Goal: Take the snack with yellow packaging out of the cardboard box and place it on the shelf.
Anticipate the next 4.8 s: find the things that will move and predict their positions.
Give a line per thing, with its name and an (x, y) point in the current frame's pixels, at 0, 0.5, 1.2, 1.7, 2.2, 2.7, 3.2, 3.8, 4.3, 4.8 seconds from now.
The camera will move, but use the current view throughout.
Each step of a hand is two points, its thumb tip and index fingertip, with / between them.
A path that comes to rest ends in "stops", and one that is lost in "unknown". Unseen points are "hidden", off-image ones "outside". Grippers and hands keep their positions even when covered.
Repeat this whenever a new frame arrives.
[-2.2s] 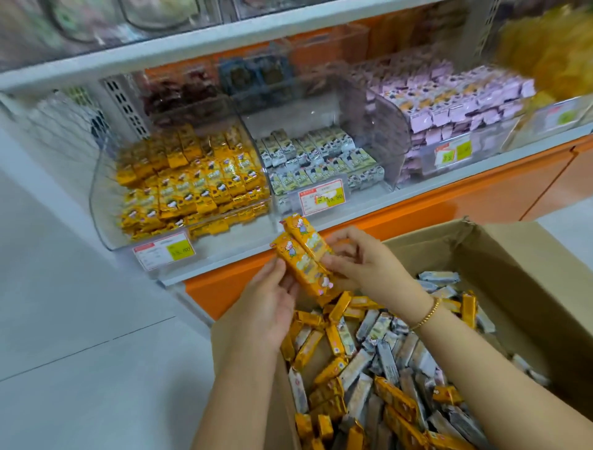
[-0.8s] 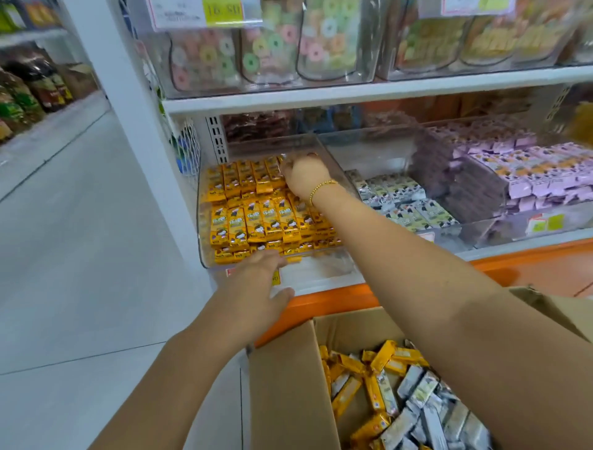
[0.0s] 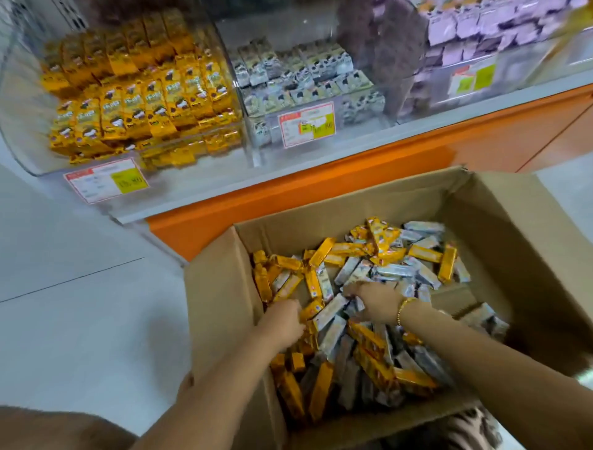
pair of yellow snack packs: hidden hidden (234, 73) (81, 82) (57, 107) stops
pair of yellow snack packs: hidden hidden hidden hidden hidden hidden (275, 270) (278, 269) (271, 209) (217, 129)
left hand: (300, 326)/(300, 315) (271, 318)/(275, 295) (117, 114)/(107, 100) (71, 174)/(81, 150) (87, 184)/(91, 193) (257, 295)/(232, 249) (263, 298)/(236, 253) (264, 298)/(237, 252) (264, 225)/(269, 224) (178, 161)/(208, 143)
right hand: (350, 316)/(348, 293) (314, 354)/(307, 316) (245, 101)/(240, 51) (72, 88)/(76, 53) (67, 99)/(93, 114) (302, 256)/(305, 234) (273, 273)/(279, 258) (280, 279)/(285, 271) (275, 222)/(275, 196) (223, 142)/(236, 115)

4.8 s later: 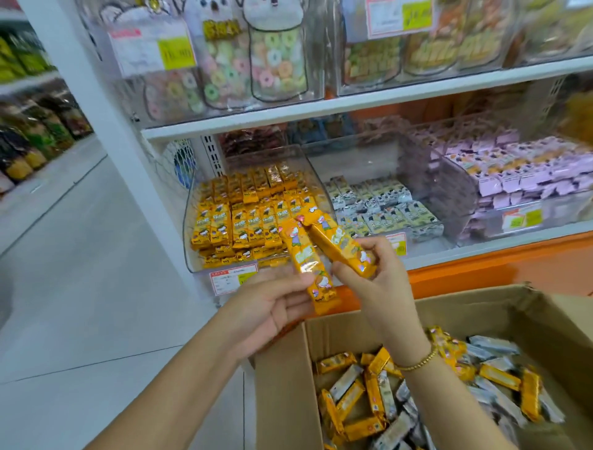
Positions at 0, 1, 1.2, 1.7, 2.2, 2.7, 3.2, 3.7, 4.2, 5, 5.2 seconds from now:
pair of yellow snack packs: (324, 252) (245, 217) stops
pair of yellow snack packs: hidden hidden hidden hidden (360, 409) (368, 360) (334, 307) (304, 292) (298, 285) (286, 268) (279, 286)
left hand: (313, 280)/(327, 266) (244, 267)/(247, 258) (299, 316)/(300, 307) (333, 392)/(316, 347) (324, 401)/(296, 356) (321, 377)/(295, 353) (312, 303)/(321, 290) (274, 271)/(301, 278) (286, 264)/(294, 266) (286, 255)/(292, 251) (290, 274)/(297, 266)
right hand: (333, 264)/(347, 248) (247, 215)/(259, 215) (314, 265)/(334, 285) (377, 419)/(376, 375) (361, 424)/(359, 386) (367, 371)/(362, 373) (357, 308)/(335, 314) (318, 296)/(320, 271) (312, 297)/(307, 258) (290, 288)/(296, 264) (318, 278)/(285, 236)

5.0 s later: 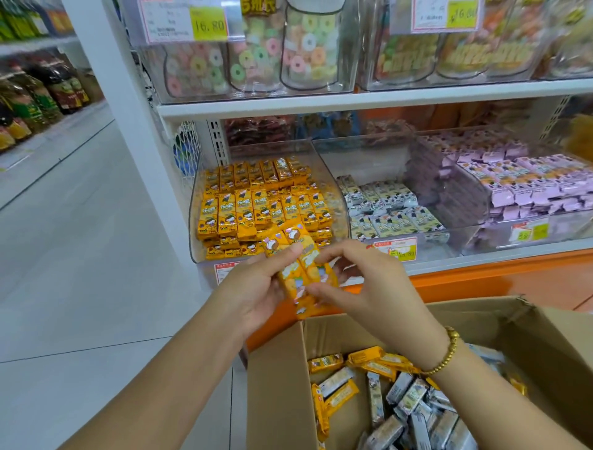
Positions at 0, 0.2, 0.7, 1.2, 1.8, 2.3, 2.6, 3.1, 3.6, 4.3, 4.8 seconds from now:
pair of yellow snack packs: (298, 265) (290, 283) (317, 201) (282, 202) stops
pair of yellow snack packs: hidden hidden hidden hidden (372, 357) (366, 365) (373, 368) (377, 348) (377, 322) (354, 311) (325, 271)
left hand: (303, 252)/(304, 248) (306, 271)/(310, 264) (244, 214)/(249, 226) (259, 255)/(262, 247) (325, 397)/(301, 342) (325, 388)/(303, 333) (324, 387)/(304, 331) (346, 369)/(314, 325) (363, 322)/(368, 315) (347, 322)/(361, 305) (307, 272)/(326, 246)
right hand: (307, 287)/(314, 262) (334, 278)/(304, 232) (330, 224)/(334, 183) (280, 198)/(293, 199) (384, 364)/(379, 347) (384, 389)/(378, 365) (388, 384)/(385, 367) (381, 368)/(388, 372) (389, 343)/(388, 326) (365, 344)/(373, 311) (341, 296)/(354, 252)

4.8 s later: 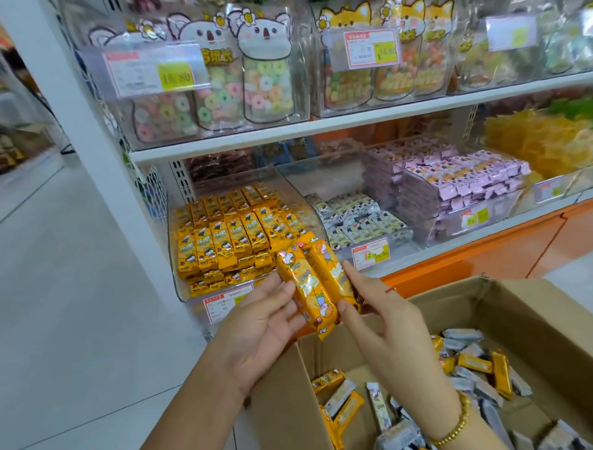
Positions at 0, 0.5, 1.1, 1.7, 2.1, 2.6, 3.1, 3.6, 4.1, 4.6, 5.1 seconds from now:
pair of yellow snack packs: (316, 281) (304, 272) (296, 276) (292, 209) (288, 218) (293, 221) stops
yellow snack pack: hidden hidden hidden hidden hidden hidden hidden outside (408, 334) (329, 229) (285, 188)
yellow snack pack: hidden hidden hidden hidden hidden hidden hidden outside (418, 368) (316, 254) (233, 238)
left hand: (301, 284)/(312, 258) (313, 277)/(321, 258) (288, 270)/(294, 267) (267, 276)/(263, 258) (267, 281)/(265, 254) (317, 309)/(317, 312) (346, 401)/(315, 362) (351, 412)/(323, 375) (378, 382)/(367, 384) (297, 239)/(301, 232) (231, 233)/(235, 229)
right hand: (335, 301)/(339, 258) (305, 302)/(318, 254) (318, 283)/(301, 237) (289, 236)/(293, 208) (274, 229)/(289, 204) (317, 235)/(322, 242) outside/(416, 434) outside (413, 358)/(412, 332) (340, 260)/(340, 230) (287, 193)/(283, 175)

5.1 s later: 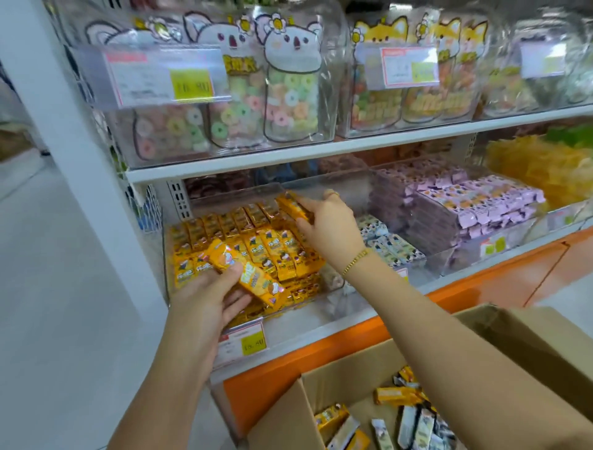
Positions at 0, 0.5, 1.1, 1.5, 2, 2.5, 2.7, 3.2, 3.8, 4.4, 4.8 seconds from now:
yellow snack pack: (295, 209) (285, 214) (282, 210) stops
yellow snack pack: (246, 274) (262, 279) (233, 253) (191, 233) (178, 228) stops
pair of yellow snack packs: hidden hidden hidden hidden hidden (439, 382) (439, 382) (428, 382) (420, 380) (381, 355) (360, 352)
left hand: (241, 264)/(246, 260) (254, 268)/(258, 267) (219, 243)/(224, 249) (229, 312)/(228, 300) (257, 341)/(257, 351) outside/(319, 403) (346, 443)/(307, 391) (349, 441)/(309, 388) (403, 389)/(377, 378) (369, 366)/(378, 352) (337, 336)/(372, 337)
right hand: (299, 217)/(295, 195) (287, 221)/(289, 219) (251, 289)/(234, 249) (193, 236)/(210, 225) (241, 251)/(238, 265) (461, 403)/(450, 371) (455, 411)/(448, 367) (417, 386)/(422, 397) (445, 401)/(404, 390) (416, 372)/(391, 354) (395, 352)/(391, 345)

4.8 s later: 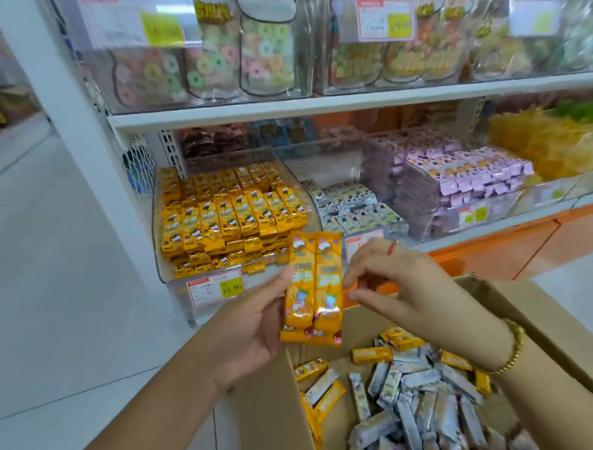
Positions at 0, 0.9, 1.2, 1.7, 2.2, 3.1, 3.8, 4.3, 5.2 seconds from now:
pair of yellow snack packs: (314, 288) (205, 180) (193, 175) (192, 180) (192, 180) (192, 180) (192, 180) (192, 180) hidden
pair of yellow snack packs: (403, 338) (403, 338) (403, 338) (403, 338) (401, 336) (362, 319) (240, 168) (224, 180) hidden
left hand: (295, 273)/(326, 275) (213, 263)/(222, 259) (213, 258)/(223, 257) (292, 304)/(289, 318) (315, 374)/(289, 326) (346, 330)/(327, 318) (214, 275)/(219, 256) (219, 276)/(226, 265) (321, 421)/(294, 364)
right hand: (348, 291)/(344, 284) (198, 187)/(229, 172) (188, 166)/(204, 174) (340, 281)/(362, 295) (416, 349)/(404, 323) (375, 353)/(385, 333) (237, 179)/(268, 169) (227, 177)/(237, 177) (306, 422)/(318, 427)

